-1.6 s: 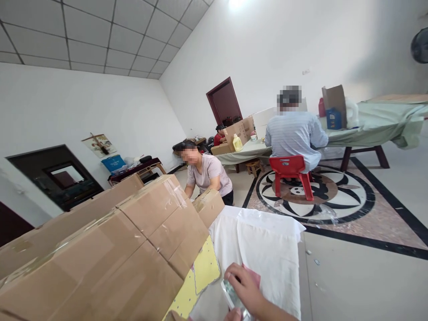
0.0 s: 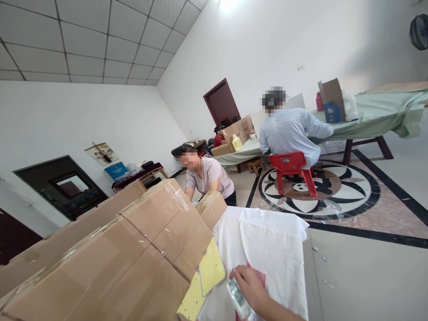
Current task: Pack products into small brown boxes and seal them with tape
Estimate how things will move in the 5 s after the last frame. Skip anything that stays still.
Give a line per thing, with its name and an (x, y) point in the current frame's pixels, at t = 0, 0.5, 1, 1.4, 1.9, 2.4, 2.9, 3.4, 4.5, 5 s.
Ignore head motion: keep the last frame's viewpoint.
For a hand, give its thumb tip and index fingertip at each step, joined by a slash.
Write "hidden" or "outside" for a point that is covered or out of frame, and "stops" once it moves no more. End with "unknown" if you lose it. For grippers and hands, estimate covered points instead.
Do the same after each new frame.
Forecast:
right hand: (233, 267)/(230, 284) (233, 268)/(230, 282) (232, 269)/(229, 282) (232, 270)/(228, 280) (232, 270)/(228, 281) (232, 270)/(228, 281) (230, 318)/(225, 316) outside outside outside

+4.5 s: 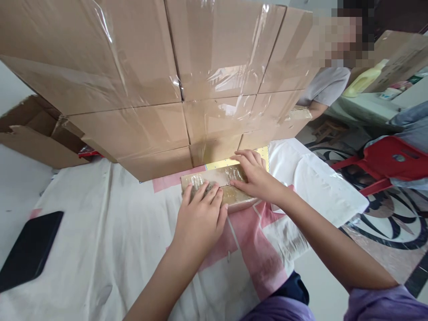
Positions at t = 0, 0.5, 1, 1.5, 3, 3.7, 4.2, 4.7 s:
small brown box covered in glossy tape: (219, 189) (219, 192) (218, 193) (219, 194) hidden hidden hidden (204, 196)
small blue-edged white label: hidden hidden hidden hidden (284, 196) (275, 188) (261, 185) (253, 189)
left hand: (224, 203)/(223, 190) (239, 206)/(246, 186) (240, 206)/(246, 191) (216, 210)/(214, 186) unknown
right hand: (231, 181)/(231, 167) (237, 177)/(233, 166) (235, 180)/(232, 169) (276, 157)/(272, 158) (289, 197)/(282, 195) (280, 188)/(273, 193) (264, 184)/(263, 191) (255, 187)/(253, 192)

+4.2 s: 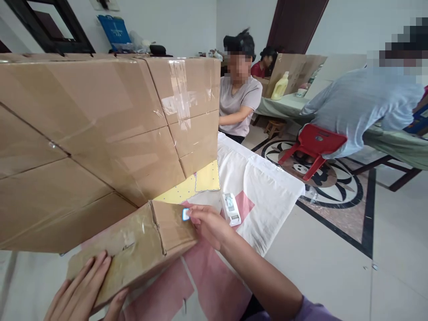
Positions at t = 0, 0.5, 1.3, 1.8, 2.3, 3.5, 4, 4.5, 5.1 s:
small brown box covered in glossy tape: hidden (132, 249) (136, 258) (151, 263) (148, 259) hidden (195, 180) (239, 146) (232, 146)
small blue-edged white label: (186, 214) (177, 223) (180, 236) (200, 258) (198, 265) hidden hidden hidden (239, 152)
right hand: (186, 213)/(193, 219) (173, 222)/(179, 225) (172, 237)/(182, 230) (197, 253)/(195, 229) (197, 263)/(197, 239) unknown

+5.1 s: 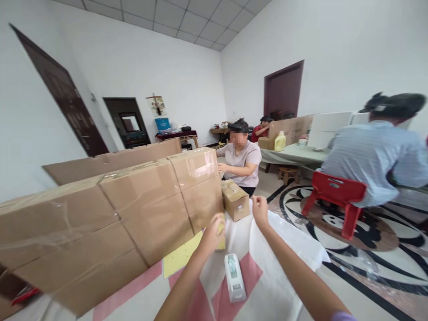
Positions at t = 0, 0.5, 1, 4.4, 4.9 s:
red snack packet: (25, 294) (25, 294) (25, 294) hidden (146, 296)
left hand: (222, 230)/(224, 226) outside outside unknown
right hand: (251, 195)/(253, 202) (142, 277)/(136, 280) outside outside (164, 306)/(151, 289)

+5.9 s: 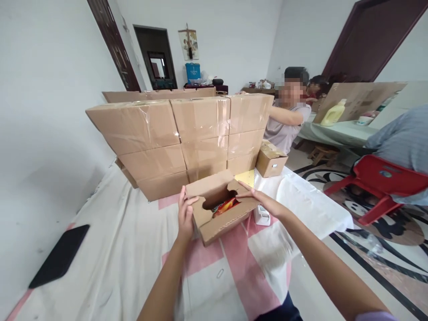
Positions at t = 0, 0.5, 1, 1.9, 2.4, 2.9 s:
small brown box with notched flaps: (219, 207) (219, 210) (221, 208) (223, 197) (219, 188) (219, 188)
left hand: (191, 205)/(198, 199) (180, 206)/(190, 193) (215, 222)/(223, 213) (215, 216)/(221, 202) (229, 211)/(236, 209) (271, 227)/(262, 192)
right hand: (252, 187)/(238, 194) (239, 202)/(240, 185) (244, 200)/(240, 187) (269, 196)/(268, 195) (276, 198)/(275, 196) (282, 191)/(276, 187)

